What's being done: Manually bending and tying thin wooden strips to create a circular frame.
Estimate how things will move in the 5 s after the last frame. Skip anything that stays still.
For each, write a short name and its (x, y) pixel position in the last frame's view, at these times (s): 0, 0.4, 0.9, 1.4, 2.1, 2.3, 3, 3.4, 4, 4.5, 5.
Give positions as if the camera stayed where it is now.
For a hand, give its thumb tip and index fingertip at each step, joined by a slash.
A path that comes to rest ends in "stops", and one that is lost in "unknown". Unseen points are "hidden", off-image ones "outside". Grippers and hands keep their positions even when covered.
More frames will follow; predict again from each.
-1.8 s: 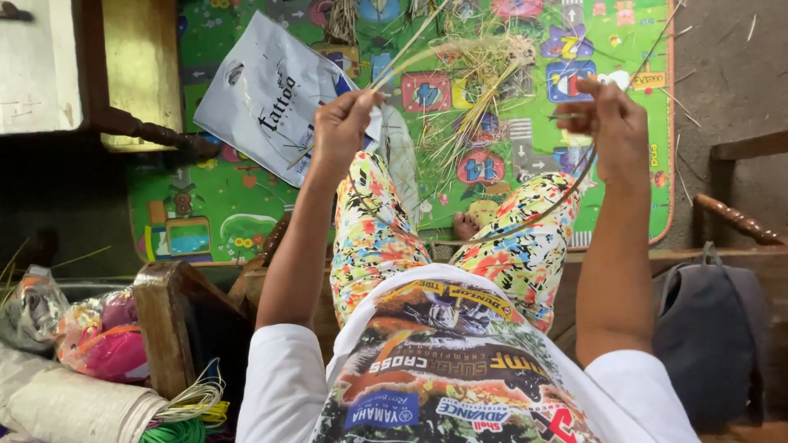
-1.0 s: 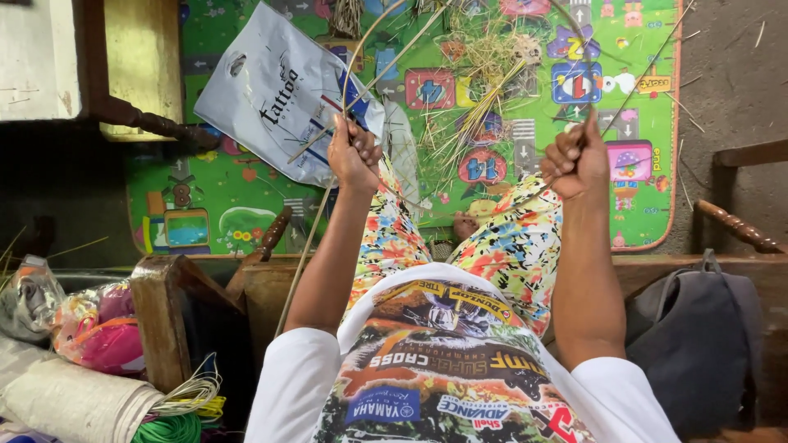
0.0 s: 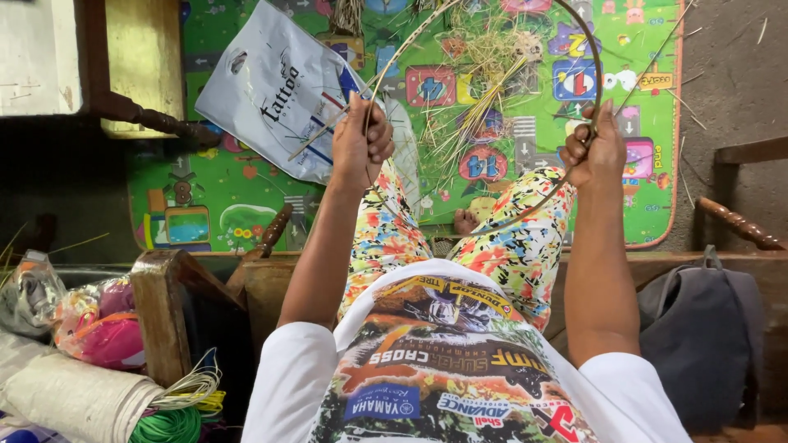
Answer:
thin wooden hoop: (483, 113) (484, 124) (473, 117) (455, 101) (440, 91) (445, 173) (473, 111) (475, 116) (482, 106) (502, 90) (493, 120)
left hand: (350, 96)/(379, 119) (375, 108)/(391, 127) (449, 242)/(470, 218) (433, 223)/(457, 209) (455, 221)/(474, 193) (464, 133)/(475, 100) (359, 92)/(365, 85) (361, 97)/(372, 114) (364, 97)/(380, 118) (383, 105)/(389, 129) (396, 130)/(394, 123)
right hand: (612, 100)/(587, 113) (598, 123)/(579, 131) (569, 104)/(575, 66) (564, 119)/(563, 101) (538, 125)/(542, 95) (542, 129)/(526, 98) (587, 140)/(563, 138) (588, 133)/(570, 145) (588, 133)/(570, 149) (621, 128)/(592, 145) (611, 112)/(583, 131)

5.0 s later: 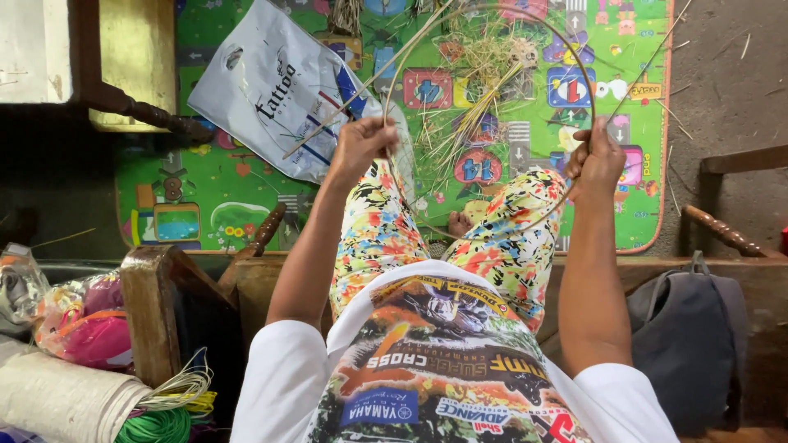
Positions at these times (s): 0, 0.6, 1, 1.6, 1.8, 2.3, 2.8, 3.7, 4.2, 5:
thin wooden hoop: (490, 123) (488, 53) (491, 48) (491, 46) (486, 44) (481, 46) (474, 49) (465, 81) (449, 86) (421, 129)
left hand: (394, 130)/(392, 123) (416, 131)/(415, 133) (437, 137)/(438, 140) (453, 137)/(454, 150) (453, 138)/(453, 152) (453, 145)/(453, 153) (436, 145)/(436, 155) (366, 150)/(369, 158) (348, 146)/(351, 150) (316, 129)/(318, 131)
right hand: (605, 118)/(578, 136) (528, 144)/(535, 133) (545, 129)/(546, 118) (456, 149)/(579, 114) (456, 150)/(576, 116) (449, 161)/(566, 104) (484, 167)/(557, 123) (479, 209)/(626, 131) (473, 232)/(572, 132) (458, 265)/(587, 166)

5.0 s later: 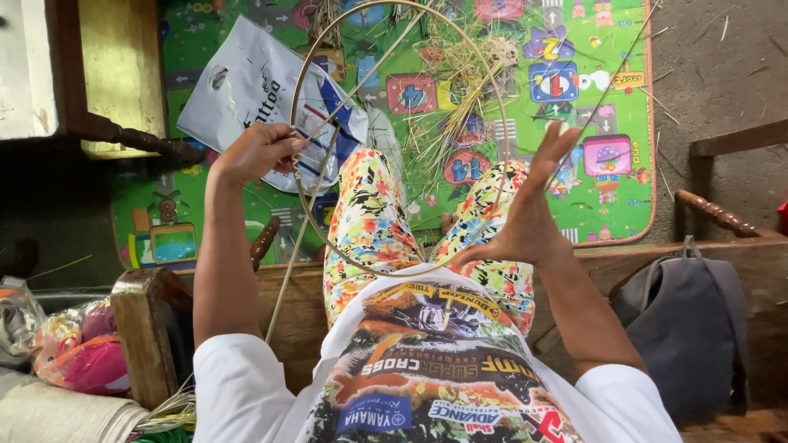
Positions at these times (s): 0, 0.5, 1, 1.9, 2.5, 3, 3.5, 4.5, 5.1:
thin wooden hoop: (400, 138) (392, 141) (371, 171) (357, 186) (374, 199) (390, 212) (399, 218) (421, 192) (419, 195)
left hand: (300, 145)/(303, 146) (297, 120)/(300, 122) (292, 110)/(298, 111) (298, 98)/(309, 83) (326, 124)/(336, 117) (364, 154)/(364, 153) (389, 178)/(395, 175) (546, 436)/outside (496, 389)/(499, 372)
right hand: (445, 270)/(556, 166) (433, 287)/(489, 189) (457, 252)/(470, 243) (433, 293)/(447, 219) (470, 267)/(458, 257) (487, 260)/(414, 233) (517, 277)/(426, 233) (494, 160)/(467, 162) (503, 163)/(472, 167)

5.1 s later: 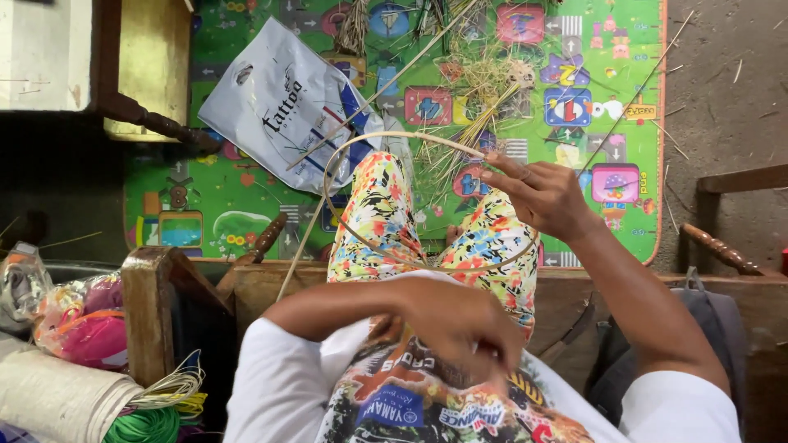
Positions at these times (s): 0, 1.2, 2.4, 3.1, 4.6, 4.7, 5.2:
thin wooden hoop: (431, 202) (448, 247) (474, 135) (470, 136) (486, 244) (471, 259) (455, 297)
left hand: (494, 390)/(497, 376) (420, 229)/(416, 247) (382, 92)/(377, 124) (380, 93)/(377, 123) (443, 248)/(408, 249) (435, 292)/(395, 277) (450, 387)/(416, 356)
right hand: (515, 178)/(485, 178) (510, 243)/(525, 260) (565, 175)/(550, 191) (569, 159)/(548, 166) (574, 265)/(576, 279) (561, 302)/(565, 313) (500, 379)/(526, 373)

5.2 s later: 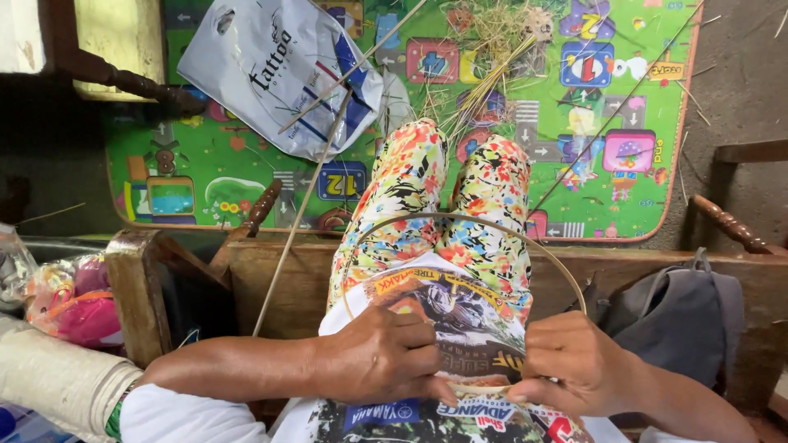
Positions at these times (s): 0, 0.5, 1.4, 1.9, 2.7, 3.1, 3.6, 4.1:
thin wooden hoop: (464, 302) (468, 284) (522, 176) (605, 123) (545, 185) (491, 188) (482, 184) (519, 107)
long straight wooden strip: (288, 244) (288, 244) (288, 244) (296, 222) (313, 189) (317, 196) (320, 208) (414, 138)
left hand: (458, 405)/(421, 367) (460, 351)/(427, 333) (363, 133)/(358, 122) (300, 214)/(298, 201) (336, 189)/(343, 185) (375, 195)/(381, 191) (397, 203)/(393, 201) (428, 144)/(416, 142)
right hand: (509, 392)/(537, 382) (502, 351)/(553, 350) (643, 175)/(637, 181) (607, 205)/(603, 202) (623, 186)/(614, 173) (571, 154)/(562, 148) (556, 143)/(553, 136) (556, 214)/(534, 209)

